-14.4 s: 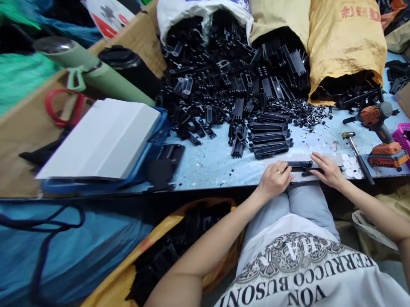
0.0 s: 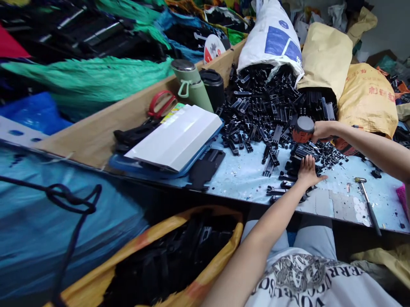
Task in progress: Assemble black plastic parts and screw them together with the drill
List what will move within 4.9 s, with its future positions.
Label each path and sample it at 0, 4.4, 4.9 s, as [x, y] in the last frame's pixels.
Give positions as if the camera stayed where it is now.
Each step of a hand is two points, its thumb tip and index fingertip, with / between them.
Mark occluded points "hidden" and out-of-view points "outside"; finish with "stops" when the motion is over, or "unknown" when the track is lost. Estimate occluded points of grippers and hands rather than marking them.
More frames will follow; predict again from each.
orange and grey cordless drill: [324, 134] [373, 171] [375, 173]
right hand: [313, 143]/[315, 139] [364, 168]/[368, 174] unknown

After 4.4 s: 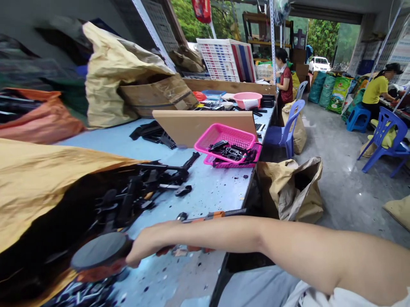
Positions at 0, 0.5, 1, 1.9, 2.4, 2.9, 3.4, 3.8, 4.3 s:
orange and grey cordless drill: [147, 247] [105, 297] outside outside outside outside outside outside hidden

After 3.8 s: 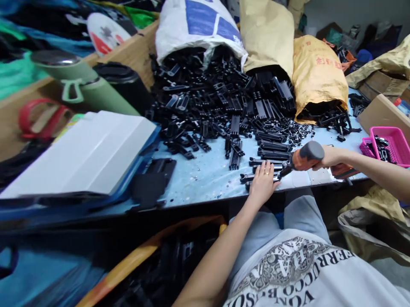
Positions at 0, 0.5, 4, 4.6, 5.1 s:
orange and grey cordless drill: [325, 159] hidden [355, 146] stops
bunch of assembled black plastic parts: [269, 156] [269, 156] [273, 177] [263, 183] [273, 195]
left hand: [279, 180]/[276, 166] [282, 176]/[280, 173] unknown

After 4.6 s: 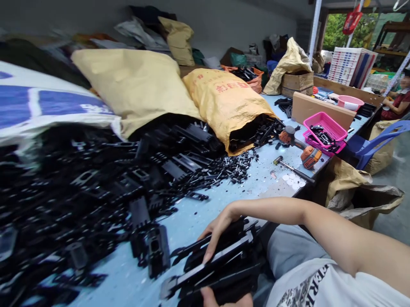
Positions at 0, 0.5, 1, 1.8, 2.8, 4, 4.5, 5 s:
bunch of assembled black plastic parts: [218, 264] [229, 281] outside outside hidden hidden hidden hidden
narrow black plastic part: hidden hidden hidden hidden [152, 277] [213, 225] [219, 236] hidden
flat toothed black plastic part: hidden hidden hidden hidden [160, 255] [249, 220] [247, 209] [246, 209]
left hand: [208, 283]/[206, 272] [213, 298]/[222, 276] unknown
right hand: [207, 267]/[204, 264] [208, 288]/[216, 276] outside outside [176, 246]/[178, 246] [248, 229]/[239, 221] [249, 216]/[244, 202] [242, 213]/[235, 206]

